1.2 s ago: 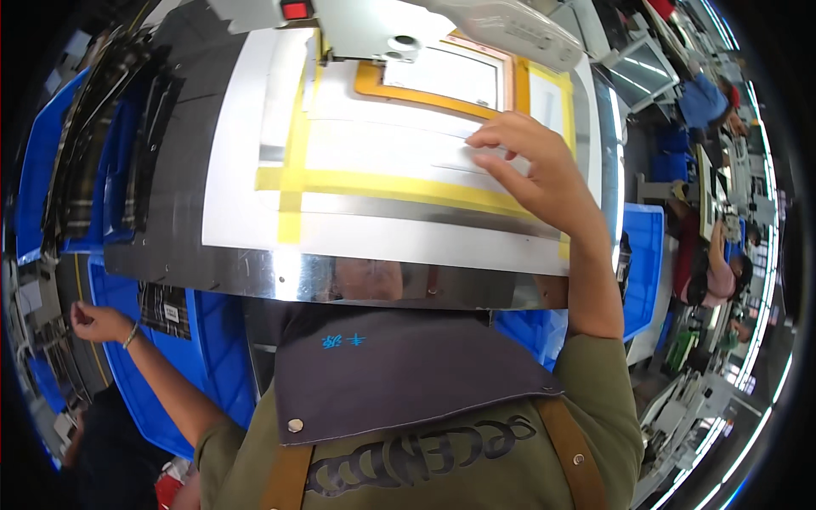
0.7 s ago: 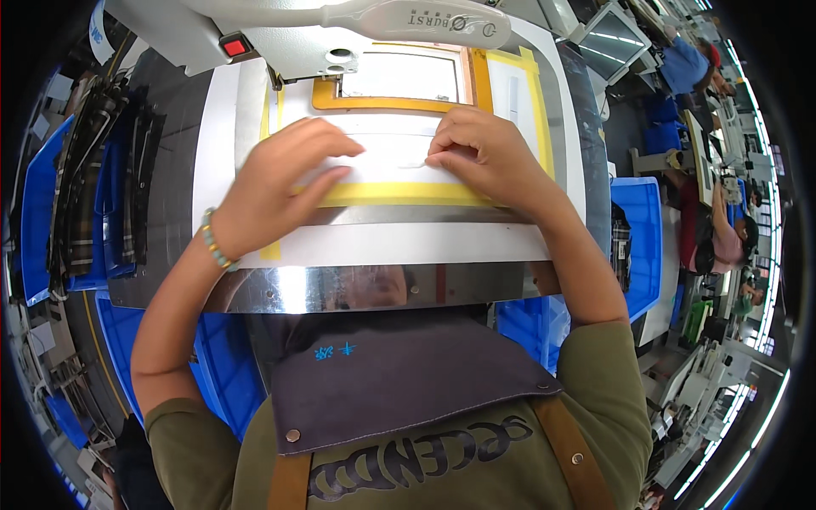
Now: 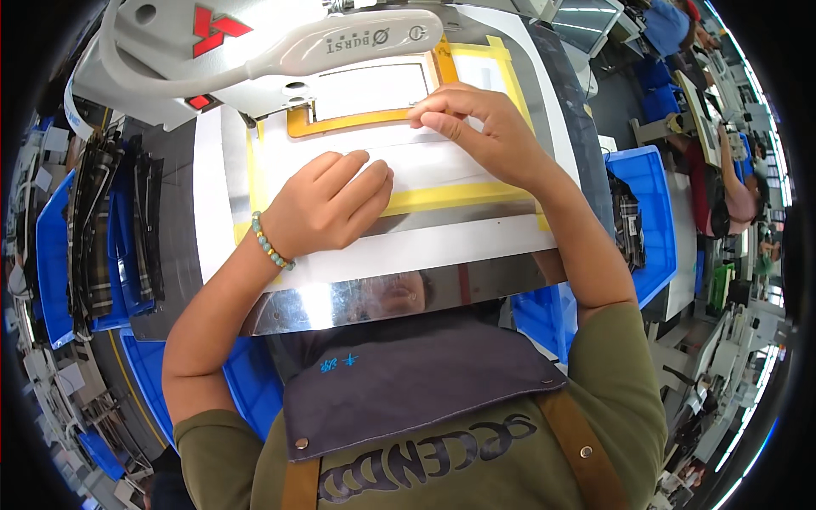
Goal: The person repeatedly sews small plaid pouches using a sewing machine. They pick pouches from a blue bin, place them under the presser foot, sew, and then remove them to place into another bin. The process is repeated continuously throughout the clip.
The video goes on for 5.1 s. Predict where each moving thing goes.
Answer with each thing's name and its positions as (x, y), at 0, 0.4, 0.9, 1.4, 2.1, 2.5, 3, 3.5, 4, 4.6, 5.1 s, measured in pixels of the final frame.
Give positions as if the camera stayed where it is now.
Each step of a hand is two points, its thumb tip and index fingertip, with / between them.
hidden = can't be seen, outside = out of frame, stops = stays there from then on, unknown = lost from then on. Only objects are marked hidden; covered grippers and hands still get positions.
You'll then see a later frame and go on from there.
small white rectangular sheet: (451, 144) (451, 162) (343, 103) (331, 103) (370, 91) (365, 94) (357, 93) (371, 96) stops
dark plaid fabric pouch: hidden hidden hidden hidden hidden hidden hidden (79, 197) (92, 188) (40, 179) (206, 193)
left hand: (368, 190)/(383, 174) (335, 187)/(346, 166) (321, 186)/(304, 138) (326, 185)/(308, 134) (322, 179)/(303, 137) unknown
right hand: (423, 131)/(414, 125) (420, 142)/(425, 144) (362, 106)/(359, 105) (347, 117)/(344, 109) (445, 99)/(435, 107) (444, 98)/(436, 102) (426, 102)/(426, 106) (501, 87)/(491, 90) (496, 94)/(484, 95) (493, 100)/(476, 100) (336, 197)/(298, 185)

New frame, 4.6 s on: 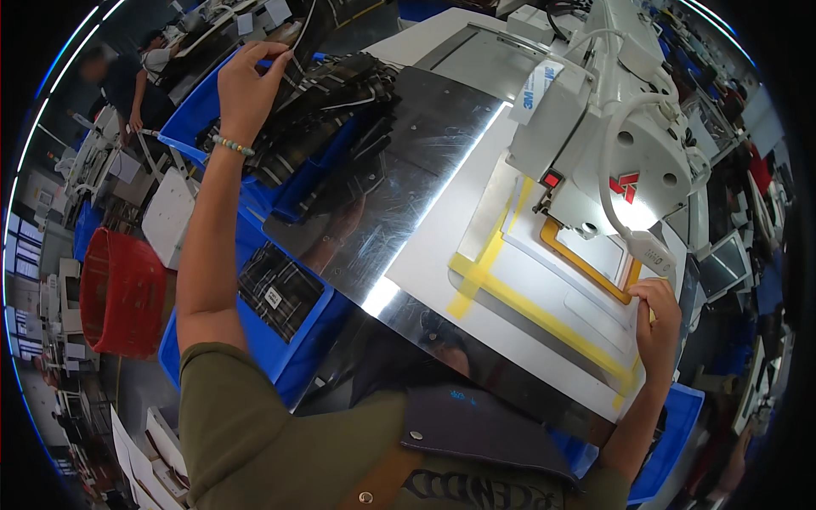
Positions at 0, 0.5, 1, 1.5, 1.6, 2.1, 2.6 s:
dark plaid fabric pouch: (310, 24) (439, 200) (457, 203) (582, 248) (584, 248) (584, 252) (578, 247)
left hand: (288, 57)/(285, 51) (416, 246)/(416, 243) (360, 236)/(375, 228) (498, 235)/(512, 231) (500, 233)/(515, 228) (495, 238)/(513, 232) (474, 221)/(489, 216)
right hand: (643, 300)/(635, 294) (521, 288)/(510, 261) (530, 271)/(532, 266) (625, 325)/(626, 316) (625, 325)/(625, 316) (625, 330)/(623, 321) (629, 338)/(633, 318)

